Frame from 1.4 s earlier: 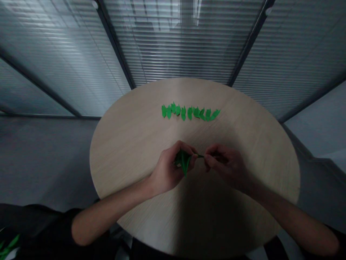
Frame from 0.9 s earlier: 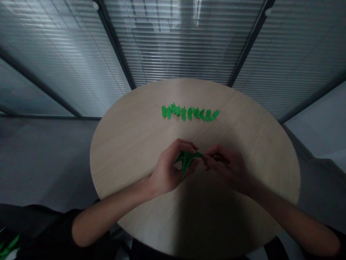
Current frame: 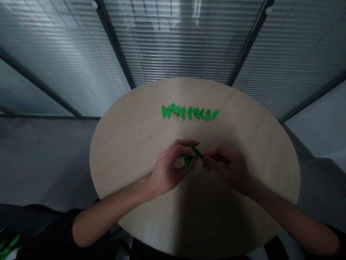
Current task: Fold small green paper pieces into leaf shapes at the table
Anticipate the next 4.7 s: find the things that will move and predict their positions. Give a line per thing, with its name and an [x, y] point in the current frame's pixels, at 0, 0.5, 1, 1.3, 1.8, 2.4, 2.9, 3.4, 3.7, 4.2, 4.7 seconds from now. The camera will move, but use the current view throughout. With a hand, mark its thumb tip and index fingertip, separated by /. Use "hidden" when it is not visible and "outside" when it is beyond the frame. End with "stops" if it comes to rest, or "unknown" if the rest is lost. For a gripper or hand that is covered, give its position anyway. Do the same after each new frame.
green folded origami paper: [189, 159] [191, 160] [196, 160] [197, 160] [198, 160] [201, 161] [204, 160] [201, 154] [198, 154] [198, 151] [201, 157]
left hand: [195, 160]/[195, 157] [196, 163]/[197, 160] [194, 167]/[202, 155] [195, 167]/[202, 156] [196, 168]/[203, 154] [195, 168]/[206, 155] [197, 168]/[208, 155] [196, 163]/[197, 149] [197, 164]/[193, 157] [187, 152]/[188, 156] [191, 156]/[193, 151]
right hand: [202, 159]/[203, 162] [200, 160]/[200, 164] [200, 159]/[200, 160] [201, 160]/[202, 163] [200, 161]/[199, 161] [202, 159]/[199, 159] [204, 160]/[203, 160] [204, 154]/[201, 155] [201, 156]/[197, 157] [212, 153]/[207, 146] [204, 162]/[202, 153]

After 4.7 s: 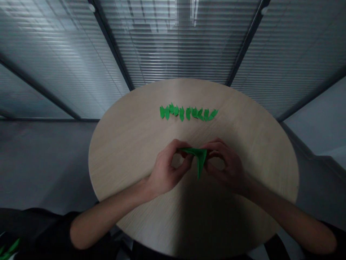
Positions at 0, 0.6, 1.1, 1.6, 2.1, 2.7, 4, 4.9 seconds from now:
left hand: [190, 156]/[191, 152] [190, 157]/[190, 159] [198, 170]/[199, 158] [194, 161]/[190, 158] [191, 162]/[188, 161] [191, 163]/[189, 162] [192, 160]/[192, 154] [193, 163]/[196, 157]
right hand: [203, 162]/[200, 153] [203, 163]/[198, 157] [206, 153]/[207, 157] [206, 162]/[204, 158] [207, 159]/[206, 160] [204, 161]/[204, 161] [202, 160]/[199, 160] [202, 162]/[200, 161]

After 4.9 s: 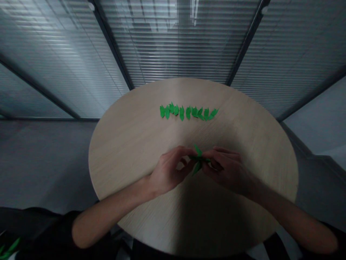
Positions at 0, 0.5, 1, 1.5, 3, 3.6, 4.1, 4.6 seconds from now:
green folded origami paper: [198, 159] [197, 159] [197, 149] [200, 158] [196, 153] [196, 149] [196, 150] [197, 153]
left hand: [194, 163]/[196, 157] [193, 162]/[195, 158] [189, 158]/[191, 150] [193, 158]/[196, 151] [187, 154]/[187, 142] [200, 157]/[197, 151] [200, 154]/[195, 147] unknown
right hand: [202, 161]/[200, 161] [203, 162]/[201, 162] [206, 154]/[201, 152] [205, 159]/[196, 153] [201, 157]/[199, 156] [201, 156]/[205, 158] [202, 154]/[208, 147] [199, 154]/[200, 150]

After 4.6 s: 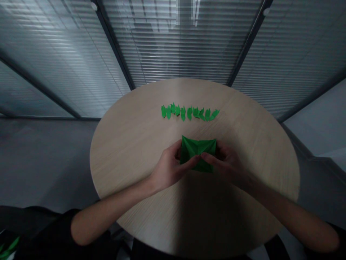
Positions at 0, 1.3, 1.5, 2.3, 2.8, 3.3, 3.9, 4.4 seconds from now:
green folded origami paper: [198, 153] [203, 154] [203, 154] [201, 157] [199, 162] stops
right hand: [200, 154]/[202, 151] [204, 151]/[210, 152] [204, 152]/[212, 154] [204, 154]/[207, 157] [202, 159]/[202, 161] stops

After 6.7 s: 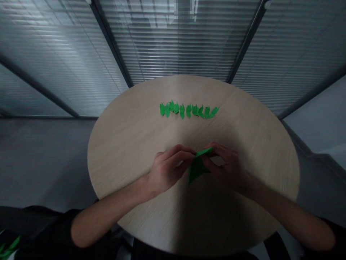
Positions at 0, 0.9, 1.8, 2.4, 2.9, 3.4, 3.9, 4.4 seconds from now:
green folded origami paper: [198, 162] [198, 162] [198, 161] [199, 161] [202, 161] [200, 155] [195, 156] [199, 149]
left hand: [191, 159]/[194, 160] [191, 159]/[194, 160] [193, 159]/[195, 158] [193, 160]/[197, 157] [187, 166]/[201, 155] [191, 159]/[195, 153] [180, 158]/[190, 151] [184, 154]/[180, 140]
right hand: [202, 157]/[204, 161] [202, 157]/[205, 162] [202, 158]/[203, 160] [201, 156]/[204, 159] [201, 150]/[204, 152] [208, 148]/[205, 145] [204, 159]/[201, 155] [210, 151]/[207, 152]

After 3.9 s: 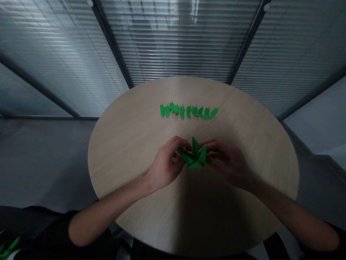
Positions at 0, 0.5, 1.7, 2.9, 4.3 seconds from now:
green folded origami paper: [195, 156] [199, 149] [203, 155] [203, 159] [198, 152]
left hand: [180, 158]/[191, 151] [185, 154]/[180, 140] [190, 158]/[194, 158] [192, 162]/[199, 155] [200, 154]/[195, 164]
right hand: [204, 159]/[200, 156] [210, 151]/[207, 152] [210, 158]/[209, 152] [207, 159]/[200, 158] [200, 157]/[202, 164]

